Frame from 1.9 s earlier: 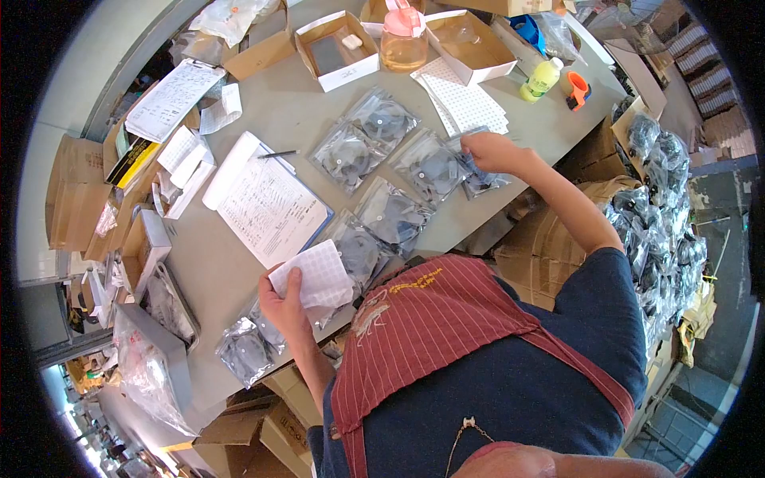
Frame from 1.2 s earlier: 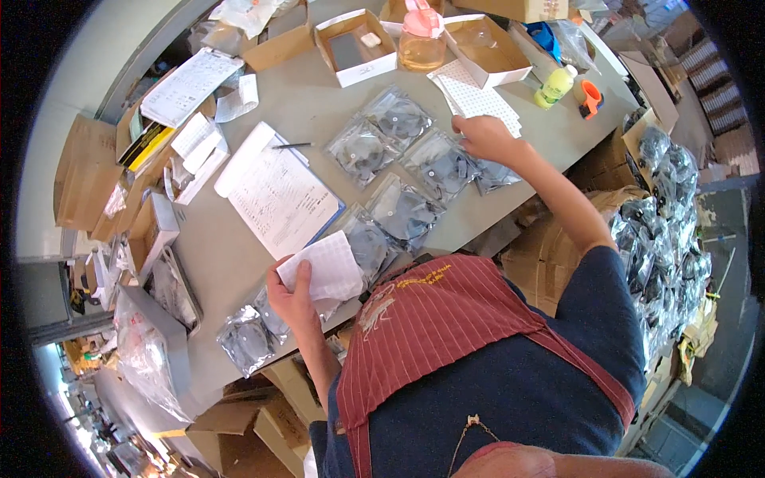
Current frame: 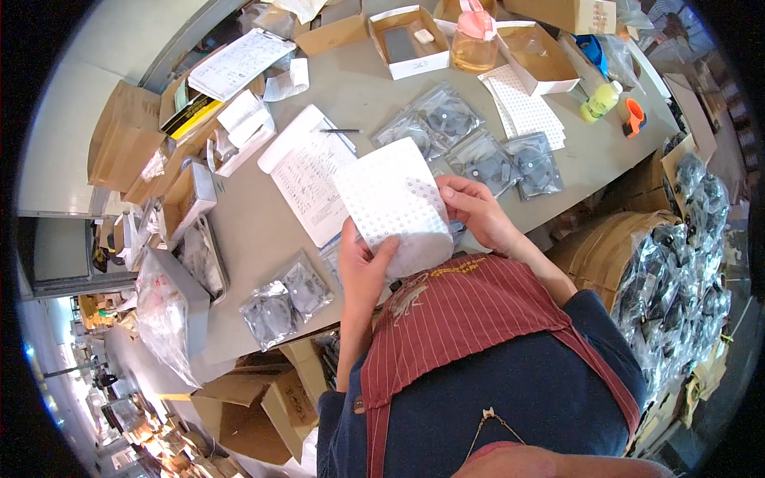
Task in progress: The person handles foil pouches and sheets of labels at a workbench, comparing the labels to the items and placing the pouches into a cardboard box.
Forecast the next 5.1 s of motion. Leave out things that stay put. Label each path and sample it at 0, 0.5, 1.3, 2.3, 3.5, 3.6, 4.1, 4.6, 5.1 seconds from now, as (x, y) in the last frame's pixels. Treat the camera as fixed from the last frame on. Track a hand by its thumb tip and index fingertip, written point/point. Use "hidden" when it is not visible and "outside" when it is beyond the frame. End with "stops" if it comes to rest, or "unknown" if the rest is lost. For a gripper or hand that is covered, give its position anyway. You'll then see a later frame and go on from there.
white label sheet with pinkish round stickers: (394, 203) (395, 204) (407, 208) (415, 208) (407, 234) (408, 231) (310, 242) (277, 247) (261, 270)
left hand: (397, 239)/(370, 207) (394, 240)/(375, 214) (402, 249)/(383, 216) (406, 251)/(391, 218) (382, 235)/(381, 223) (383, 239)/(382, 226) (299, 254)/(299, 244) (265, 265)/(268, 250) (263, 290)/(261, 279)
right hand: (443, 194)/(428, 188) (440, 212)/(441, 210) (445, 203)/(445, 208) (457, 181)/(461, 192) (446, 212)/(448, 222) (445, 210)/(446, 222) (533, 175)/(536, 155) (471, 178)/(481, 146) (453, 162)/(456, 129)

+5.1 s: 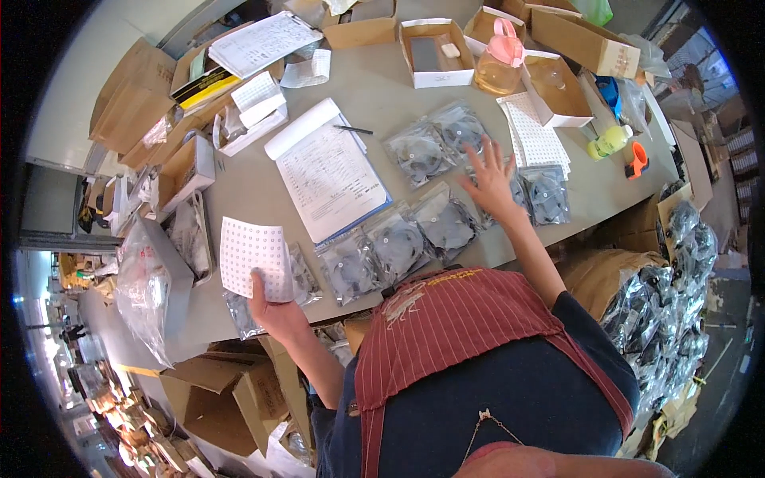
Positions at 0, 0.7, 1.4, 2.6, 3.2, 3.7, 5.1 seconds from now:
white label sheet with pinkish round stickers: (256, 258) (253, 277) (225, 407) (227, 351) (276, 341) (396, 325) (309, 276)
left hand: (256, 278)/(253, 267) (255, 295)/(254, 281) (230, 424)/(227, 412) (240, 351)/(240, 337) (281, 333)/(270, 310) (389, 307)/(393, 289) (295, 284)/(293, 281)
right hand: (460, 179)/(468, 147) (420, 189)/(418, 159) (328, 314)/(295, 296) (264, 320)/(261, 313) (347, 296)/(329, 274) (403, 294)/(371, 279) (359, 254)/(357, 242)

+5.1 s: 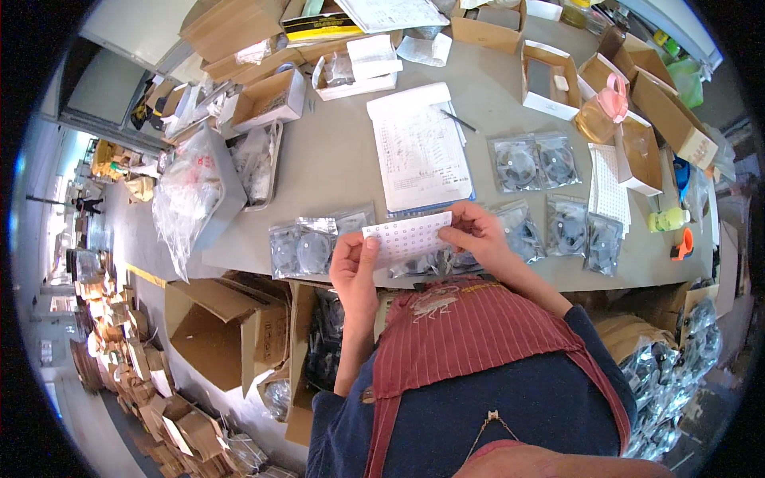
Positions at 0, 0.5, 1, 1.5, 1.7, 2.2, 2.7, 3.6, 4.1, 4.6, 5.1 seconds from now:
white label sheet with pinkish round stickers: (408, 238) (382, 181) (340, 156) (363, 157) stops
white label sheet with small stickers: (610, 185) (610, 185) (610, 185) (610, 185) (610, 185) (610, 185) (609, 191) (615, 206) (612, 199) (613, 200) (623, 209)
left hand: (374, 241)/(371, 238) (370, 183)/(367, 179) (334, 151)/(327, 150) (356, 156)/(338, 144) (334, 175)/(320, 163) (291, 227)/(280, 221) (321, 242)/(308, 232) (453, 212)/(449, 185) (469, 232)/(471, 212) (462, 231)/(455, 205) (463, 230)/(456, 205)
right hand: (444, 235)/(444, 223) (481, 208)/(478, 198) (494, 213)/(493, 201) (501, 214)/(507, 199) (533, 202)/(543, 188) (592, 200)/(617, 201) (582, 213)/(616, 201) (609, 235)/(623, 229) (609, 213)/(628, 218) (597, 217)/(623, 221) (626, 215)/(631, 215)

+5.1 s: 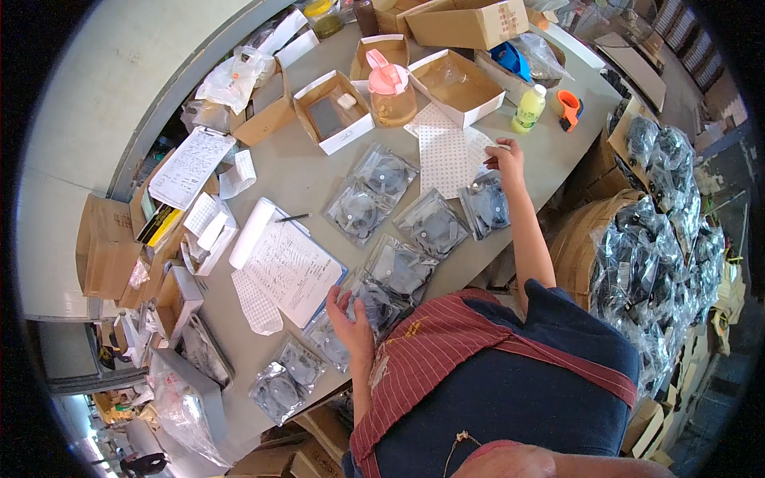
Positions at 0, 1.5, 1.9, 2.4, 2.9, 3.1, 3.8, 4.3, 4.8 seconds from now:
white label sheet with small stickers: (475, 153) (347, 282) (356, 289) (363, 282) (369, 283) (364, 278) (382, 226) (385, 232) (380, 233)
left hand: (357, 302)/(337, 288) (342, 292)/(340, 276) (348, 296)/(341, 279) (361, 299)/(351, 281) (365, 299)/(354, 280) (365, 299)/(352, 280) (361, 297)/(343, 275) (397, 298)/(387, 268) (396, 297)/(381, 269)
right hand: (489, 147)/(495, 142) (397, 270)/(379, 233) (394, 273)/(376, 236) (396, 271)/(378, 232) (397, 270)/(381, 234) (397, 272)/(380, 236) (408, 233)/(407, 202) (471, 161)/(485, 139) (480, 161)/(492, 141)

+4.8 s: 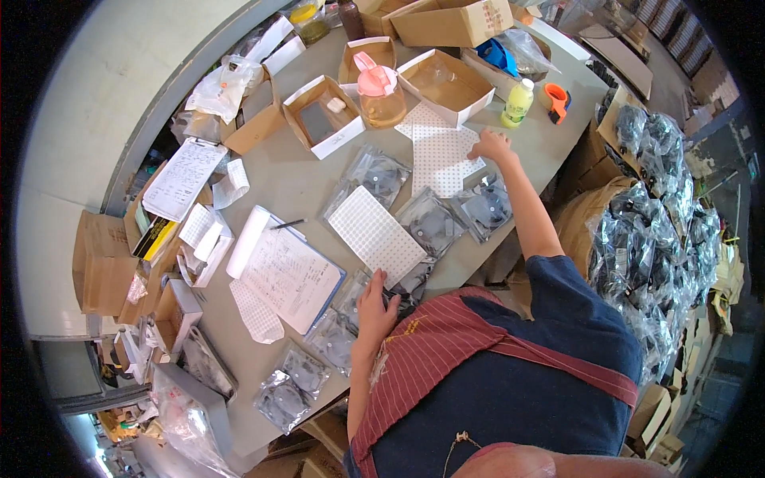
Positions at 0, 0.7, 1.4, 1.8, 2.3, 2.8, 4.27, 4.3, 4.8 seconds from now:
white label sheet with small stickers: (377, 234) (377, 234) (377, 234) (363, 287) (348, 270) (347, 258) (338, 265) (341, 270) (476, 166)
white label sheet with small stickers: (460, 161) (487, 153) (520, 152) (413, 227) (380, 233) (372, 231) (396, 270) (398, 269) (396, 226)
left hand: (396, 298)/(379, 270) (396, 299)/(388, 276) (397, 299)/(395, 277) (403, 295)/(394, 278) (387, 266)/(379, 263) (389, 264)/(384, 252) (395, 279)/(397, 270) (395, 279)/(398, 269) (382, 254)/(381, 239)
right hand: (472, 158)/(484, 137) (514, 142)/(509, 141) (542, 157)/(525, 135) (462, 199)/(446, 195) (426, 219)/(416, 211) (431, 219)/(411, 203) (420, 260)/(401, 247) (418, 262)/(401, 248) (497, 157)/(492, 161)

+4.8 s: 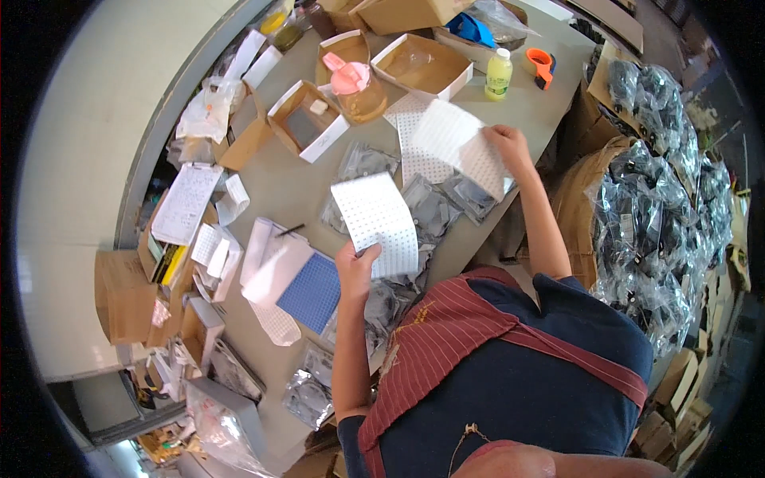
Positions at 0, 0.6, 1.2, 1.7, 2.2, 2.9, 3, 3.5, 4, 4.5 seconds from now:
white label sheet with small stickers: (461, 147) (486, 132) (481, 125) (467, 97) (463, 105) (401, 108) stops
white label sheet with small stickers: (378, 223) (408, 188) (431, 130) (433, 149) (432, 210) (430, 204) (433, 204) (438, 219) (437, 222) (427, 220)
open white cardboard box with clear plastic inside: (422, 69) (422, 69) (421, 61) (424, 67) (424, 67) (426, 66) (416, 63) (401, 65) (403, 65) (415, 70)
left hand: (378, 249)/(377, 234) (428, 147)/(413, 126) (432, 89)/(428, 91) (411, 118)/(413, 122) (413, 184)/(396, 178) (408, 172)/(399, 173) (408, 174)/(397, 172) (414, 189)/(403, 169) (414, 192)/(403, 176) (403, 188)/(393, 182)
right hand: (482, 134)/(479, 138) (507, 128)/(506, 122) (498, 133)/(500, 126) (485, 120)/(480, 109) (463, 149)/(465, 121) (439, 103)/(463, 88) (425, 102)/(448, 79) (410, 118)/(407, 91) (413, 123)/(409, 89) (419, 124)/(413, 105)

